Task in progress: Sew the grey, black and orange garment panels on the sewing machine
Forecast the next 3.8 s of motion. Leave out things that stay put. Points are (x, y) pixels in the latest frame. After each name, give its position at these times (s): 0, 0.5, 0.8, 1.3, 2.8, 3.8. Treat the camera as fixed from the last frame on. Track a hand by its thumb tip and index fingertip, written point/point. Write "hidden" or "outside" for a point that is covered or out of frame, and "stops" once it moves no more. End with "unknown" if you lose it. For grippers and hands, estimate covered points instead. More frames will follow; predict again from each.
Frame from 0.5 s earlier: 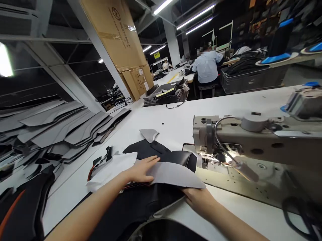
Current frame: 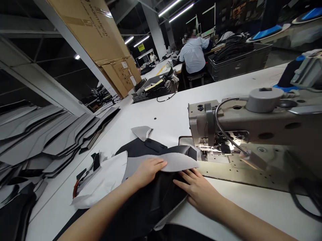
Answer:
grey fabric panel with white lining: (128, 171) (141, 166) (147, 169) (150, 166) (149, 171) (155, 170)
black panel with orange stripe: (146, 201) (158, 200) (165, 205) (168, 200) (168, 211) (171, 207)
left hand: (154, 168)/(165, 164) (187, 178)/(193, 160) (197, 183)/(204, 163) (199, 180)/(205, 162) (197, 184)/(205, 171) (200, 166)/(202, 164)
right hand: (186, 193)/(173, 181) (193, 193)/(186, 184) (204, 193)/(198, 193) (208, 196)/(198, 189) (210, 199)/(201, 195) (208, 200)/(197, 188)

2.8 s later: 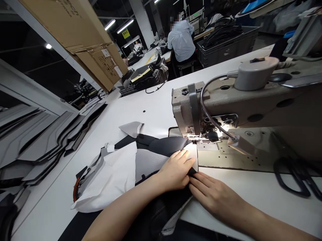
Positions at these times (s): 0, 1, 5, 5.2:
grey fabric panel with white lining: (136, 169) (142, 167) hidden (128, 191)
black panel with orange stripe: (156, 209) (159, 204) hidden (140, 204)
left hand: (186, 176)/(194, 162) (190, 157)/(191, 155) unknown
right hand: (199, 190)/(190, 187) (197, 191)/(185, 180) unknown

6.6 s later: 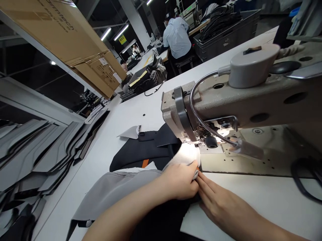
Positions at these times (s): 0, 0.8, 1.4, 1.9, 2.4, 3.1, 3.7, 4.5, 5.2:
grey fabric panel with white lining: (138, 181) (149, 174) (169, 171) (143, 154) (145, 150) (130, 167) (133, 175) (138, 180) (137, 176)
black panel with orange stripe: (151, 197) (151, 199) (137, 166) (167, 157) (163, 172) (155, 204) (159, 212) (162, 223) (162, 214)
left hand: (194, 182)/(196, 171) (163, 156)/(165, 156) (164, 191)/(147, 191) (139, 136)/(140, 135) (144, 128)/(147, 128) (165, 161)/(174, 145) (173, 163)/(172, 168) (194, 176)/(195, 164) (191, 165)/(194, 153)
right hand: (204, 201)/(193, 186) (204, 182)/(193, 163) (187, 171)/(180, 165) (166, 157)/(168, 152) unknown

